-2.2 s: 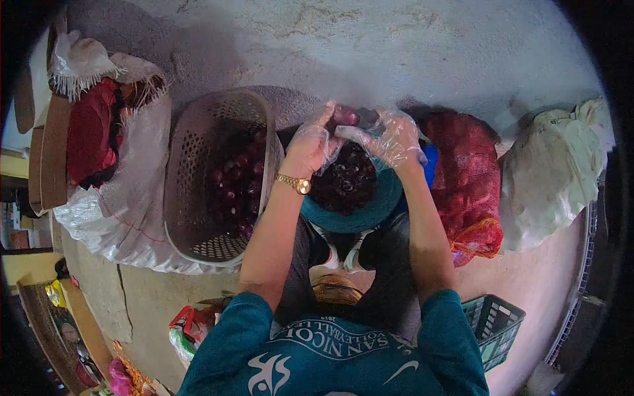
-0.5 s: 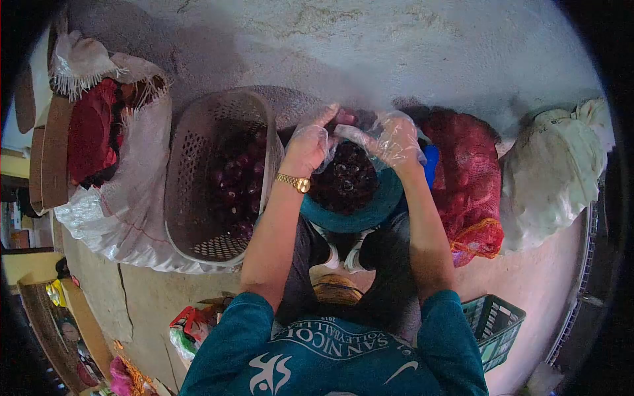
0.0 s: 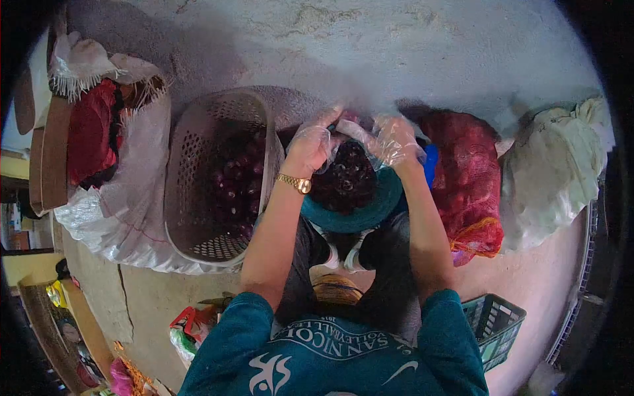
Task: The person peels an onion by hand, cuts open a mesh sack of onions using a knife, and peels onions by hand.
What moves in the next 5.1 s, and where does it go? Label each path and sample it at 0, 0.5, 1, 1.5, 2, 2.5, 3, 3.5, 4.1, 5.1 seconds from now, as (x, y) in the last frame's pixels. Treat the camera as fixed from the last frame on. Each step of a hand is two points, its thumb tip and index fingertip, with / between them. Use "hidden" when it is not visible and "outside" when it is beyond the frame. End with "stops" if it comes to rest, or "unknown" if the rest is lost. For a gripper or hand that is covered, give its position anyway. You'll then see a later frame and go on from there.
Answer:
red onion: (346, 121) (347, 126) (320, 114) (319, 115) (343, 121) (343, 122) (313, 107) (325, 116) (341, 120) (319, 113)
left hand: (337, 111)/(343, 106) (337, 116)/(341, 110) (309, 100)/(315, 101) (306, 106)/(314, 101) (331, 109)/(343, 107) (333, 108)/(341, 108) (295, 94)/(312, 101) (306, 96)/(323, 99) (325, 103)/(343, 110) (303, 98)/(317, 100)
right hand: (351, 132)/(378, 131) (361, 142)/(373, 134) (355, 146)/(369, 140) (351, 152)/(371, 132) (345, 136)/(372, 124) (349, 135)/(371, 136) (344, 157)/(366, 152) (347, 139)/(373, 122) (342, 136)/(369, 122) (350, 141)/(368, 136)

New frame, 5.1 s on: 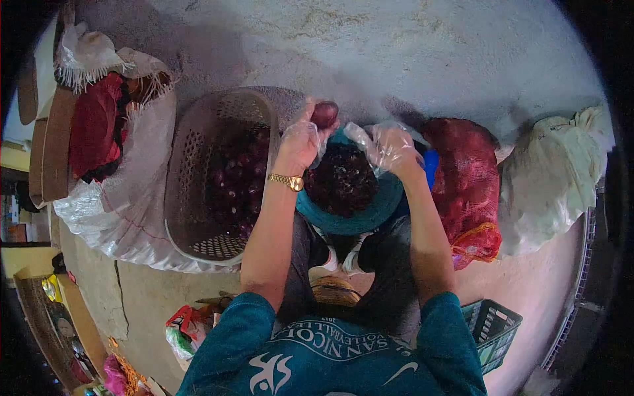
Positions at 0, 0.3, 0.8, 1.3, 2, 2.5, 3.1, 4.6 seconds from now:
red onion: (324, 115) (341, 119) (349, 120) (349, 120) (328, 110) (336, 119) (342, 123) (321, 113)
left hand: (308, 100)/(322, 103) (324, 104)/(340, 111) (330, 104)/(350, 111) (334, 105)/(351, 109) (319, 104)/(320, 102) (325, 105)/(336, 106) (332, 107)/(347, 108) (306, 99)/(322, 104)
right hand: (353, 144)/(371, 139) (347, 134)/(377, 125) (348, 129)/(373, 127) (363, 130)/(376, 127) (348, 149)/(361, 140) (348, 137)/(374, 126) (352, 137)/(371, 135) (350, 144)/(366, 143)

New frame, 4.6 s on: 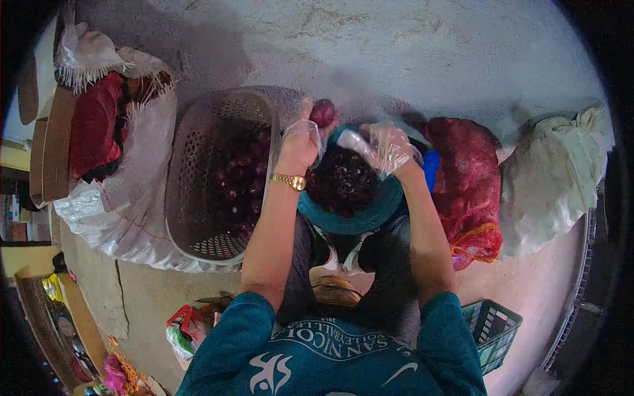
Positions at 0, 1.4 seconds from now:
red onion: (322, 113) (343, 119)
left hand: (307, 99)/(323, 104) (324, 103)/(342, 111)
right hand: (351, 144)/(366, 143) (344, 134)/(364, 129)

